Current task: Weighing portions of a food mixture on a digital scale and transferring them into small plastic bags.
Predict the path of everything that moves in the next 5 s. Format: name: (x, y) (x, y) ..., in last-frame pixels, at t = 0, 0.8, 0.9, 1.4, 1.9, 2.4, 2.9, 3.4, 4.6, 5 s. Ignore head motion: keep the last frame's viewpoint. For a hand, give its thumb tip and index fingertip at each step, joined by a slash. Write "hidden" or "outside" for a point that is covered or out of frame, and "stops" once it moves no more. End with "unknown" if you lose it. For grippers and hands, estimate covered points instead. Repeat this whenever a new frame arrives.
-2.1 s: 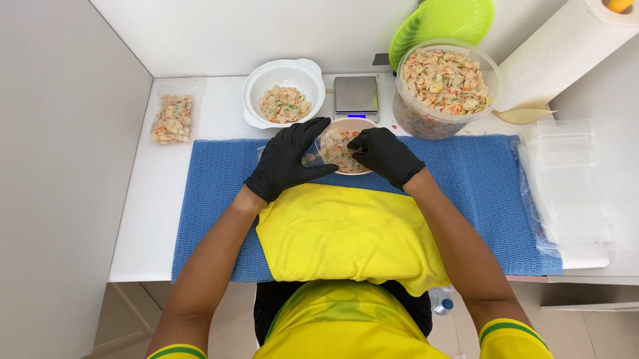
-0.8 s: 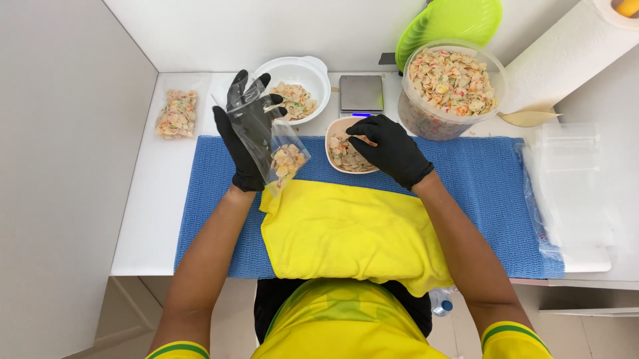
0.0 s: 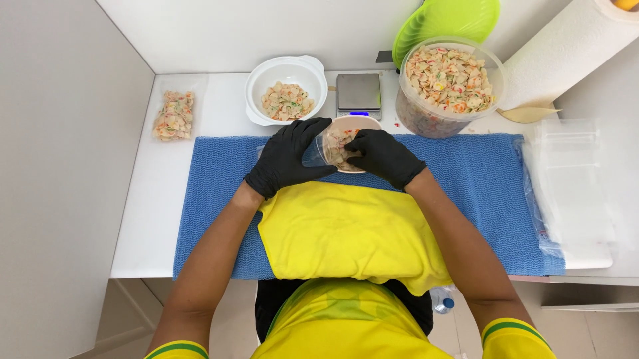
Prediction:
right hand: (349, 158)/(348, 151) (356, 141)/(353, 134) (354, 149)/(350, 139) (353, 133)/(347, 126) (354, 151)/(352, 147) (353, 153)/(350, 146) (348, 131)/(345, 128) (356, 143)/(353, 140) (355, 127)/(348, 122) (349, 155)/(350, 149)

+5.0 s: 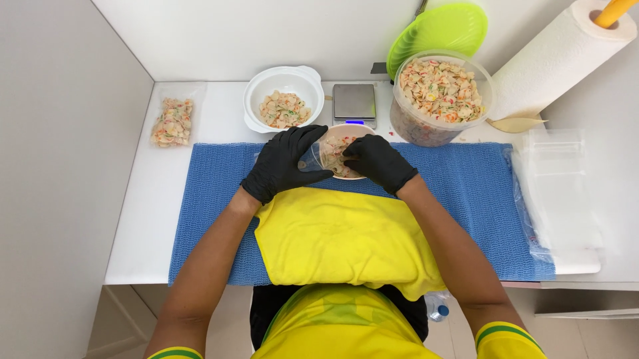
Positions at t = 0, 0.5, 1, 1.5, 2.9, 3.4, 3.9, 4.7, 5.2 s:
right hand: (346, 161)/(346, 155) (346, 140)/(342, 129) (353, 152)/(351, 149) (346, 167)/(346, 158) (355, 163)/(352, 157) (360, 152)/(353, 142) (344, 136)/(344, 128) (346, 141)/(344, 137) (347, 159)/(348, 157)

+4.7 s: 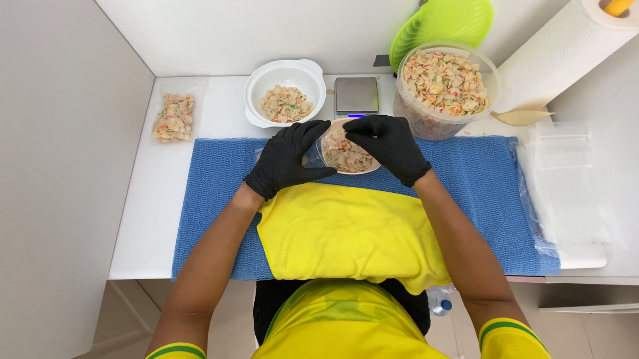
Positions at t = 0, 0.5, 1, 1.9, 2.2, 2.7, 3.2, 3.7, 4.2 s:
clear plastic zip bag, partly filled: (310, 153) (308, 152) (309, 152) (294, 138) (308, 150) stops
left hand: (335, 172)/(331, 122) (332, 170)/(328, 120) (333, 171)/(329, 121) (317, 152)/(302, 101) (331, 167)/(325, 118) stops
right hand: (348, 135)/(347, 131) (350, 154)/(351, 152) (346, 135)/(343, 130) (339, 155)/(335, 144) (350, 147)/(350, 138) (355, 146)/(357, 146) (341, 135)/(345, 132) (353, 148)/(352, 146) (349, 156)/(346, 147)

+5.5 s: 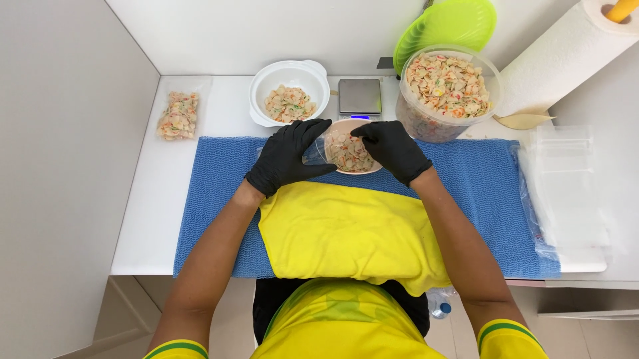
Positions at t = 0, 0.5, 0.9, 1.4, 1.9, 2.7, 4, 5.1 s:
left hand: (334, 169)/(331, 123) (334, 169)/(331, 121) (334, 169)/(331, 122) (329, 160)/(321, 110) (336, 169)/(332, 120) stops
right hand: (361, 138)/(353, 132) (354, 150)/(350, 145) (352, 133)/(351, 130) (344, 159)/(341, 151) (344, 160)/(344, 153) (350, 157)/(350, 147) (361, 146)/(357, 142) (352, 151)/(352, 141)

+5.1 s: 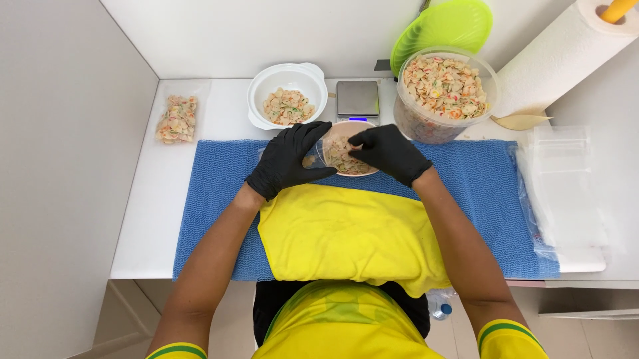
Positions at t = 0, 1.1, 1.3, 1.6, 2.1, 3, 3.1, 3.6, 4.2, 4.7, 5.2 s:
clear plastic zip bag, partly filled: (312, 155) (311, 154) (311, 154) (311, 153) (311, 154) (311, 155) (312, 155) (311, 155) (306, 146) (311, 154) (289, 144)
left hand: (335, 171)/(331, 124) (334, 171)/(331, 125) (335, 171)/(332, 125) (335, 171)/(332, 124) (335, 172)/(331, 124) (335, 172)/(331, 123) (336, 173)/(332, 124) (335, 173)/(331, 123) (324, 153)/(318, 111) (334, 168)/(331, 122) (313, 168)/(294, 106)
right hand: (350, 153)/(351, 142) (353, 162)/(347, 154) (356, 149)/(351, 146) (351, 144)/(348, 139) (358, 146)/(357, 140) (349, 138)/(348, 130) (348, 135)/(346, 127) (350, 151)/(349, 149) (346, 157)/(345, 149) (356, 139)/(354, 138) (353, 155)/(348, 148)

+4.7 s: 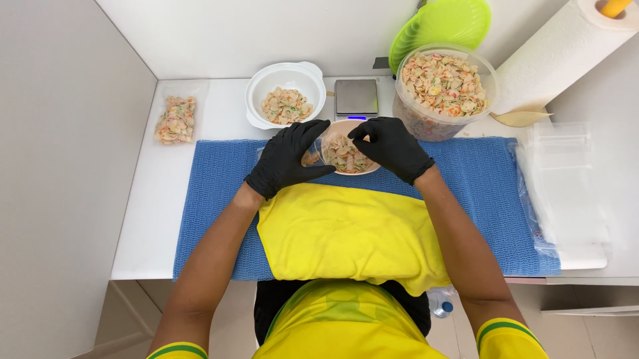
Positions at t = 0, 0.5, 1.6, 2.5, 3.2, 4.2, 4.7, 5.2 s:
clear plastic zip bag, partly filled: (310, 154) (287, 144) (308, 154) stops
left hand: (333, 168)/(329, 122) (312, 168)/(291, 106) (331, 172)/(326, 123) stops
right hand: (354, 138)/(353, 137) (352, 154)/(347, 147) (353, 153)/(351, 148) (357, 143)/(348, 135) (354, 149)/(354, 148) (348, 142)/(345, 138) (346, 143)/(346, 136) (344, 153)/(343, 148)

